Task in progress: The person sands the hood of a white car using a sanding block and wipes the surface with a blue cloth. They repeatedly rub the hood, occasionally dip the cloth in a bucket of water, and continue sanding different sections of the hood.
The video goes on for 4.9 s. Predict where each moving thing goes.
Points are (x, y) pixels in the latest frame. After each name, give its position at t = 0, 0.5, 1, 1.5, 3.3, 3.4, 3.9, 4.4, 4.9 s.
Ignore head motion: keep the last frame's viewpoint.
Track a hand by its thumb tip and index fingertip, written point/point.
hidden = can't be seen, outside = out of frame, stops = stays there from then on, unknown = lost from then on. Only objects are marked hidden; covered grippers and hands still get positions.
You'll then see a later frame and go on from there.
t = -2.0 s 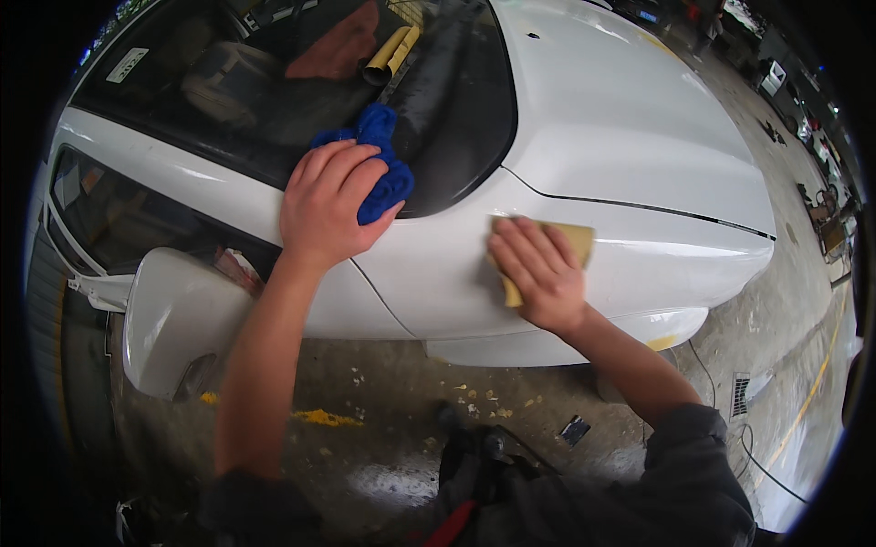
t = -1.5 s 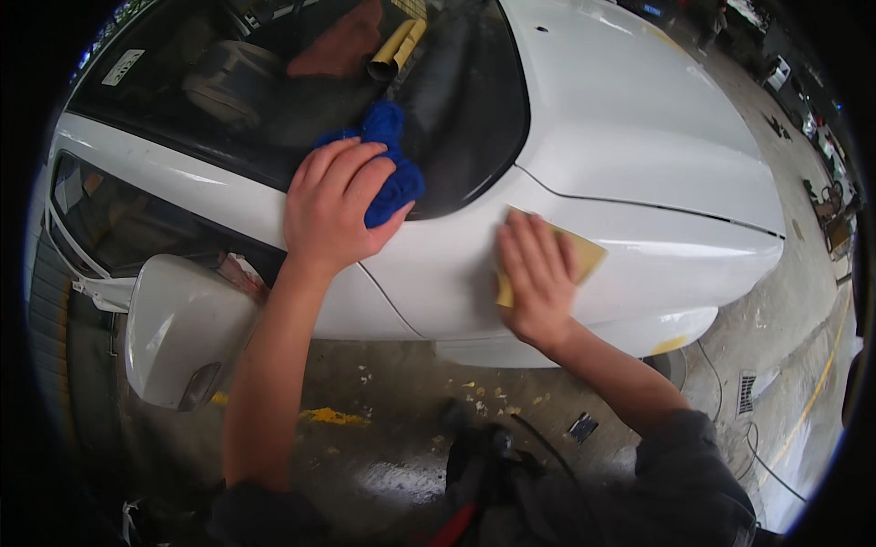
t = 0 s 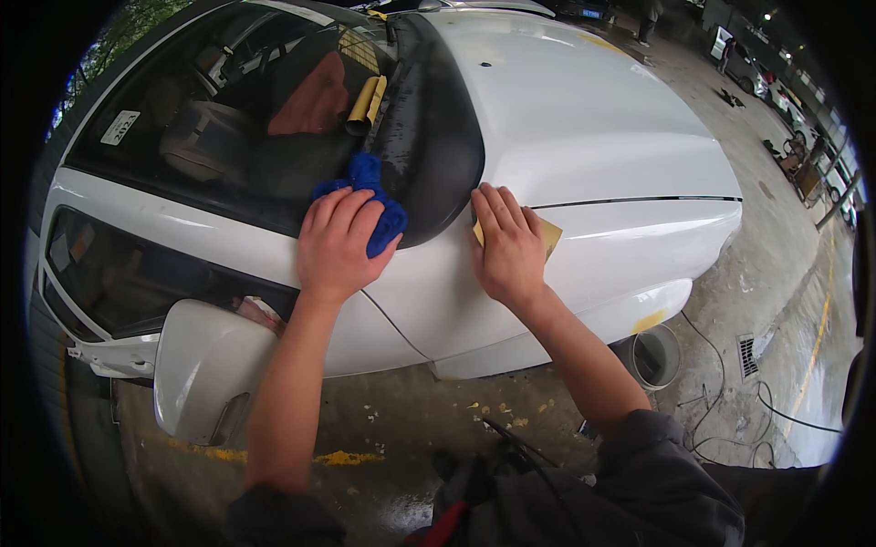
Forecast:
yellow-backed black sandpaper piece: (520, 237) (503, 259) (519, 249) (476, 277) (527, 231) (531, 224) (527, 237) (523, 242) (526, 227)
right hand: (472, 248)/(476, 199) (465, 261)/(465, 215) (475, 253)/(476, 208) (442, 282)/(438, 236) (491, 221)/(490, 192) (494, 214)/(493, 185) (489, 228)/(486, 199) (484, 238)/(477, 206) (488, 223)/(485, 195)

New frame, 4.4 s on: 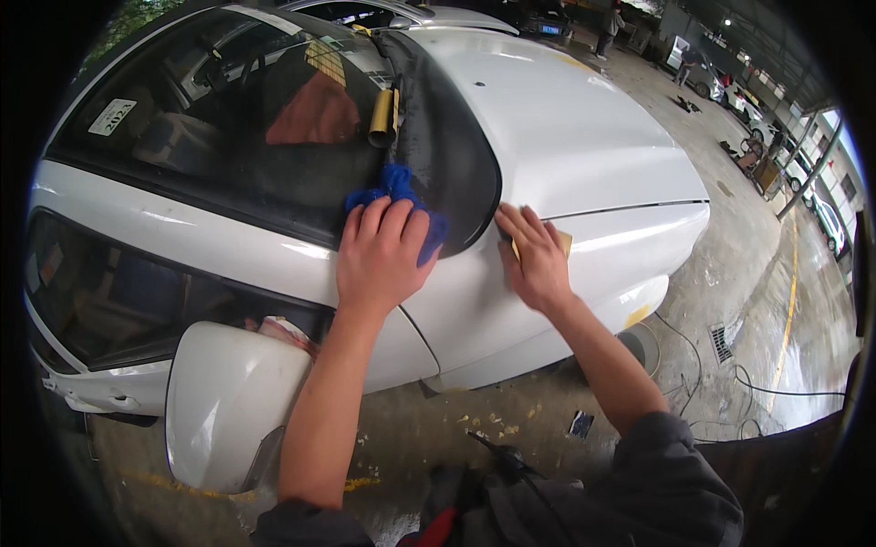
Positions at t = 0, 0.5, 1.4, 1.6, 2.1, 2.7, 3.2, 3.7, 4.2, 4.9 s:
blue cloth: (402, 212) (405, 208) (448, 216) (465, 202) (451, 193) stops
yellow-backed black sandpaper piece: (542, 246) (542, 233) (541, 240) (537, 234) (539, 236) (543, 240) (544, 232) (542, 235) (540, 233) (534, 230)
left hand: (429, 242)/(421, 214) (432, 243)/(425, 214) (461, 255)/(469, 220) (473, 225)/(482, 197) (461, 218)/(467, 186) stops
right hand: (505, 245)/(498, 215) (507, 230)/(503, 204) (528, 272)/(500, 233) (525, 269)/(498, 225) (528, 274)/(500, 223) (535, 276)/(504, 222) (536, 267)/(506, 221) (534, 270)/(505, 224) (529, 271)/(502, 222) (516, 255)/(490, 217)

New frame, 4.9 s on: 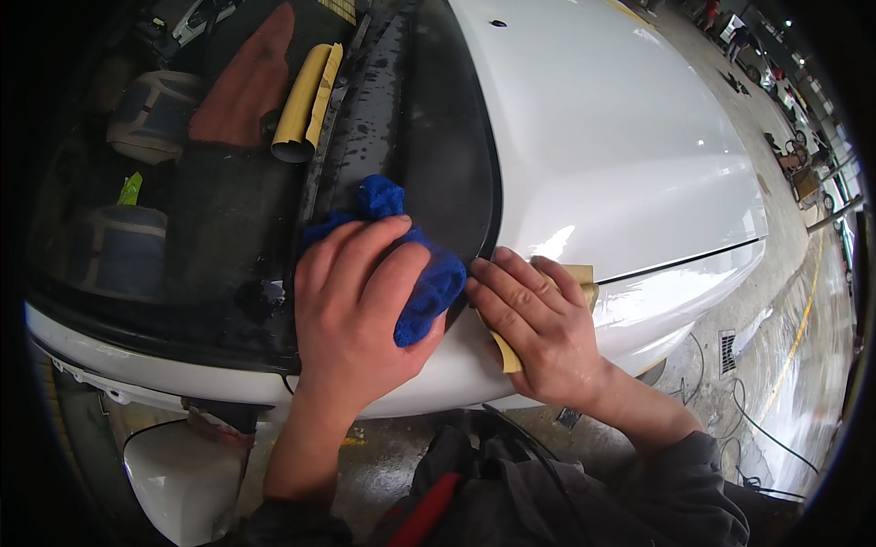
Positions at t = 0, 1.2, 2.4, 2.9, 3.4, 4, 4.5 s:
blue cloth: (401, 257) (404, 259) (387, 306) (387, 301) stops
yellow-backed black sandpaper piece: (539, 312) (553, 329) (551, 303) (540, 287) (538, 286) (546, 291) (546, 294)
left hand: (422, 301)/(426, 252) (426, 299)/(430, 255) (422, 367)/(425, 350) (417, 363)/(428, 349) (421, 358)/(431, 350) stops
right hand: (504, 342)/(473, 284) (521, 367)/(490, 311) (534, 344)/(502, 295) (531, 339)/(495, 282) (529, 329)/(491, 279) (539, 337)/(502, 289) (532, 341)/(501, 292)

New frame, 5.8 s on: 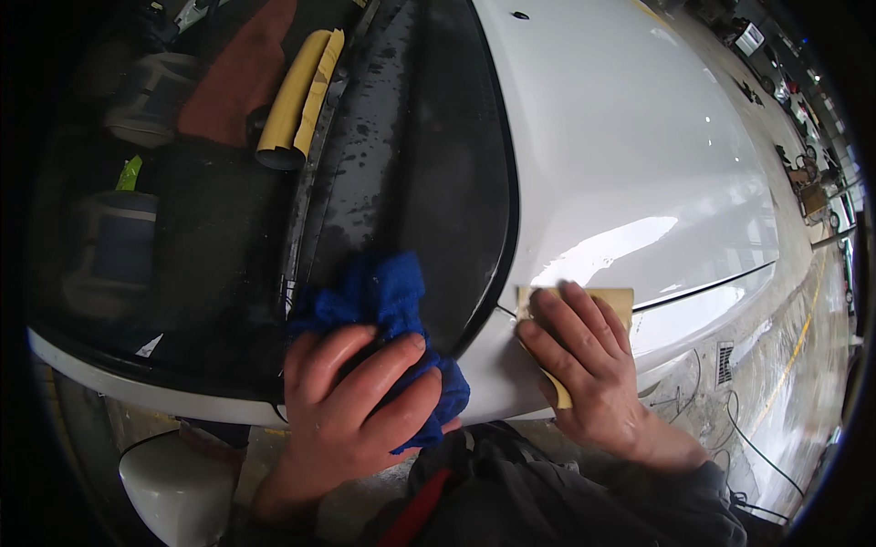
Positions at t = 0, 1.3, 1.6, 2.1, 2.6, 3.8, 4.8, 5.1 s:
blue cloth: (383, 335) (381, 344) (405, 289) (389, 298) (389, 298) (382, 279) (388, 271) (383, 267)
yellow-backed black sandpaper piece: (575, 335) (599, 340) (594, 336) (641, 348) (598, 405) (541, 357) (521, 359) (511, 360)
left hand: (427, 396)/(425, 380) (442, 407)/(431, 388) (448, 351)/(444, 277) (603, 388)/(598, 309) (574, 429)/(590, 388) (416, 348)/(420, 307) (419, 358)/(430, 321) (418, 360)/(423, 320)
right hand: (551, 375)/(524, 326) (558, 364)/(555, 333) (563, 362)/(558, 321) (661, 330)/(626, 332) (606, 372)/(605, 356) (554, 374)/(530, 326) (529, 370)/(501, 315) (512, 361)/(494, 313)

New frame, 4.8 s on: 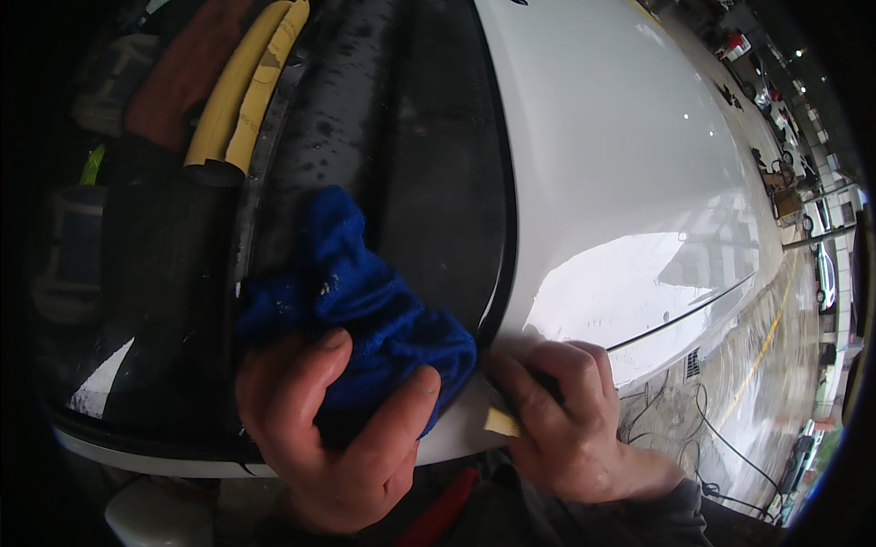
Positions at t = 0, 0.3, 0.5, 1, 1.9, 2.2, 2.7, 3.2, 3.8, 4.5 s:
yellow-backed black sandpaper piece: (512, 402) (500, 403) (511, 408) (511, 411) (511, 413) (512, 419) (514, 414) (514, 413) (489, 412) (493, 416)
left hand: (398, 408)/(412, 377) (398, 414)/(405, 378) (403, 415)/(410, 381) (401, 422)/(408, 386) (405, 430)/(417, 393) (410, 436)/(418, 399) (414, 422)/(422, 391) (412, 426)/(416, 392) (400, 435)/(407, 403) (402, 430)/(405, 404)
right hand: (518, 410)/(491, 356) (499, 400)/(483, 353) (508, 400)/(490, 357) (510, 404)/(493, 364) (514, 401)/(497, 363) (514, 404)/(501, 364) (519, 403)/(509, 363) (519, 399)/(502, 359) (503, 398)/(481, 357) (509, 396)/(488, 356)

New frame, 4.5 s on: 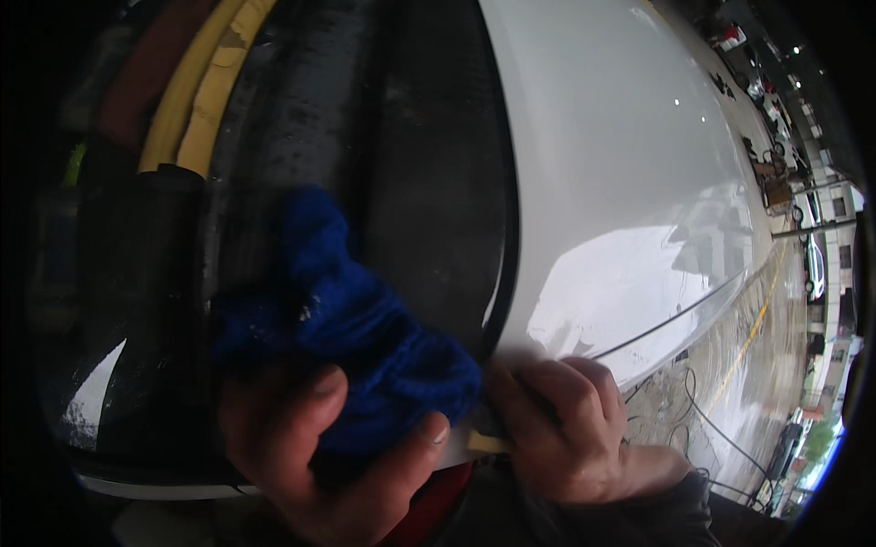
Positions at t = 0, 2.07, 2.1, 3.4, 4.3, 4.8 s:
blue cloth: (342, 331) (461, 199) stops
yellow-backed black sandpaper piece: (494, 423) (592, 408) (587, 408) (597, 409) (513, 387) (506, 393)
left hand: (404, 444)/(407, 422) (459, 411)/(453, 359) (462, 411)/(454, 357) (578, 415)/(574, 371) (415, 436)/(395, 426) (440, 465)/(417, 438)
right hand: (509, 400)/(489, 363) (585, 421)/(577, 384) (582, 423)/(574, 385) (614, 401)/(614, 384) (530, 401)/(518, 377) (524, 400)/(509, 379)

